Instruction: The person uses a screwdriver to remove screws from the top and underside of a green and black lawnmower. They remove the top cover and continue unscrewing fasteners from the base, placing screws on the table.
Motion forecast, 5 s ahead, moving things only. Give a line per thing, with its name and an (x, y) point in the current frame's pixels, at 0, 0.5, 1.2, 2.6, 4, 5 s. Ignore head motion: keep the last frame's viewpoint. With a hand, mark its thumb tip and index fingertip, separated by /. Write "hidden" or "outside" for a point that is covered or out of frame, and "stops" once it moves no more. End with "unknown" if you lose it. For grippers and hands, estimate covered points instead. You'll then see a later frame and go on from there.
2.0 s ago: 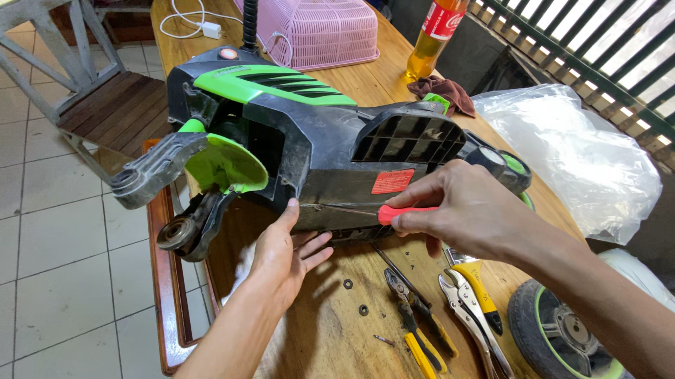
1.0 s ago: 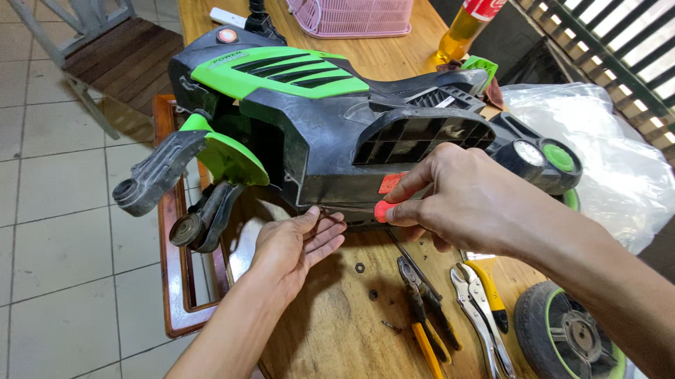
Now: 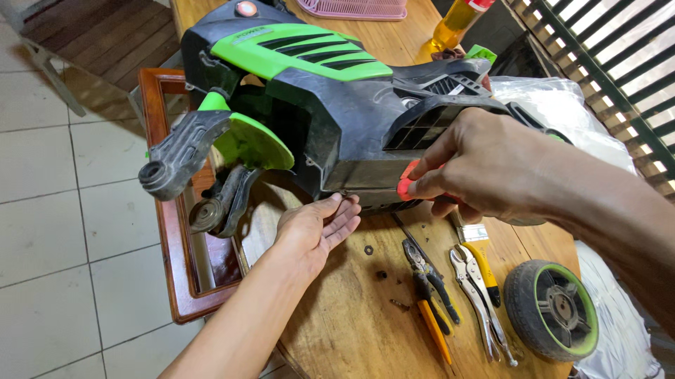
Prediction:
red-handled screwdriver: (405, 188) (411, 188) (412, 185) (393, 189) (433, 172) (413, 168)
green and black toy motorbike (lawnmower): (356, 116) (356, 116) (356, 116) (343, 115) (372, 116) (365, 101)
left hand: (336, 196)/(345, 198) (342, 199)/(350, 202) (340, 203)/(352, 207) (337, 203)/(346, 207) (381, 191)/(395, 195) (382, 188)/(396, 192)
right hand: (413, 189)/(410, 194) (419, 190)/(419, 185) (422, 190)/(422, 186) (403, 187)/(412, 193) (440, 169)/(443, 180) (444, 163)/(464, 166)

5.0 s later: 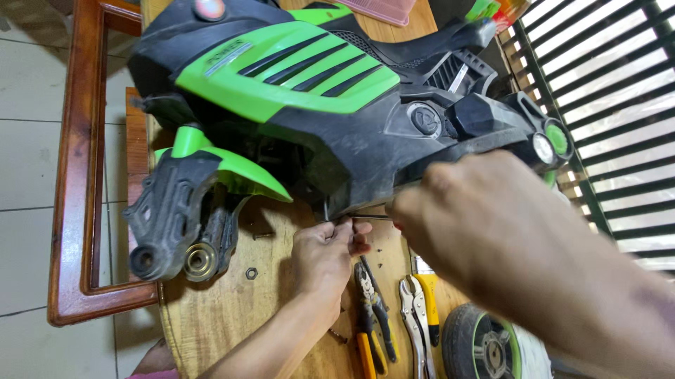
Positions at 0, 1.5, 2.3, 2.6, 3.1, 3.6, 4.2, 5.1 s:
red-handled screwdriver: (388, 218) (460, 243) (468, 243) (470, 245) (466, 246) (464, 243) (464, 228) (456, 213)
green and black toy motorbike (lawnmower): (348, 121) (371, 155) (386, 147) stops
left hand: (347, 220)/(362, 228) (266, 182)/(280, 184) (382, 222)/(396, 231) (384, 221)/(397, 231) (381, 222)/(395, 232) (379, 221)/(392, 231) (382, 219)/(394, 229) (377, 219)/(386, 229)
right hand: (424, 221)/(445, 230) (460, 261)/(454, 231) (474, 255)/(474, 239) (475, 255)/(476, 242) (470, 255)/(470, 240) (470, 253)/(469, 238) (470, 235)/(467, 223) (464, 209)/(483, 217)

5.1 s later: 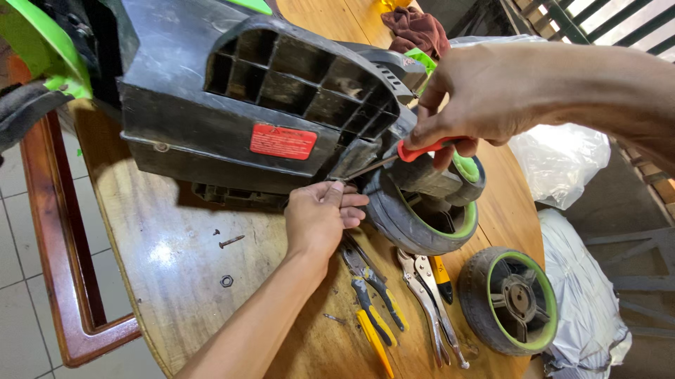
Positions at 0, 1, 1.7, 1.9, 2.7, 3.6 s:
red-handled screwdriver: (406, 153) (379, 127) (394, 128) (393, 130) (399, 123) (395, 102)
left hand: (338, 182)/(353, 191) (322, 170)/(339, 180) (324, 172)/(340, 182) (323, 173)/(340, 184) (313, 172)/(333, 180) (312, 170)/(332, 179)
right hand: (411, 146)/(441, 150) (396, 127)/(410, 102) (414, 133)/(413, 112) (415, 140)/(412, 115) (455, 19)/(448, 56) (439, 46)/(445, 9)

